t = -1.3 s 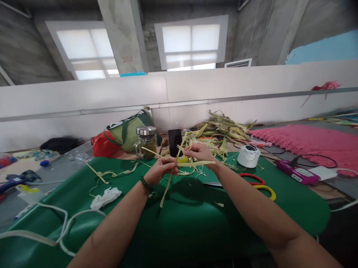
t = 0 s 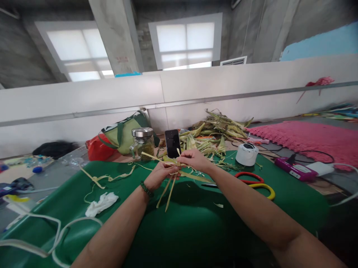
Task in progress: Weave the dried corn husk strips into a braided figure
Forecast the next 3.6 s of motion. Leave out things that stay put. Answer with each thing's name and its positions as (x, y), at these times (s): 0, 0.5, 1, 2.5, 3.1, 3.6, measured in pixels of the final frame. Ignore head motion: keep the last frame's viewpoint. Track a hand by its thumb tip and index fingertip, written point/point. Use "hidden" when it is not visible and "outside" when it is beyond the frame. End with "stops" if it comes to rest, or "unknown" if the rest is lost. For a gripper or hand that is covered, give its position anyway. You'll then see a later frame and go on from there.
right hand: (176, 159)/(182, 165) (178, 164)/(179, 163) (180, 162)/(180, 161) (177, 162)/(181, 166) (183, 151)/(185, 156) (185, 152)/(188, 155)

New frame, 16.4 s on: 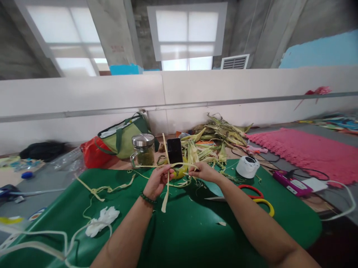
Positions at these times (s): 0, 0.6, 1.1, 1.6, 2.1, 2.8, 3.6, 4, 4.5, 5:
crossed corn husk strips: (169, 167) (172, 169) (175, 170) (178, 173) (181, 179) (179, 173) (178, 173) (178, 172) stops
left hand: (173, 166)/(172, 168) (175, 168)/(175, 169) (179, 169)/(178, 170) (183, 171)/(183, 173) (190, 179)/(188, 184) (181, 169)/(183, 168) (183, 170)/(185, 169) (182, 171)/(183, 166) (180, 169)/(180, 166) (179, 167)/(182, 165)
right hand: (189, 174)/(190, 176) (195, 174)/(193, 170) (196, 161)/(192, 160) (192, 166)/(190, 162) (180, 181)/(177, 170) (184, 174)/(184, 175) (184, 173)/(185, 173) (184, 172)/(187, 171) stops

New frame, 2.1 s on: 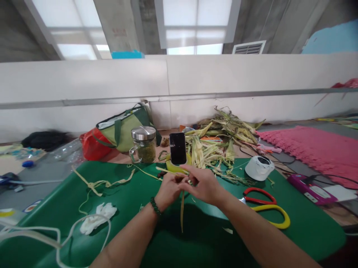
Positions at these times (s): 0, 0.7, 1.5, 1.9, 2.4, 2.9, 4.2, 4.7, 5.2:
crossed corn husk strips: (183, 179) (181, 172) (180, 172) (180, 170) (177, 168) (178, 168) (175, 167) (178, 168) (178, 169)
left hand: (193, 179)/(190, 184) (184, 169)/(186, 167) (186, 170)/(188, 167) (185, 170)/(185, 164) (182, 168)/(183, 164) (182, 166)/(184, 163) (178, 164)/(179, 167) (178, 166)/(182, 169) (180, 166)/(183, 169)
right hand: (182, 181)/(179, 169) (187, 174)/(187, 175) (187, 172)/(188, 172) (187, 171)/(190, 170) (189, 170)/(190, 168) (189, 170)/(190, 170) (194, 168)/(201, 175) (193, 171)/(200, 177) (193, 173)/(199, 177)

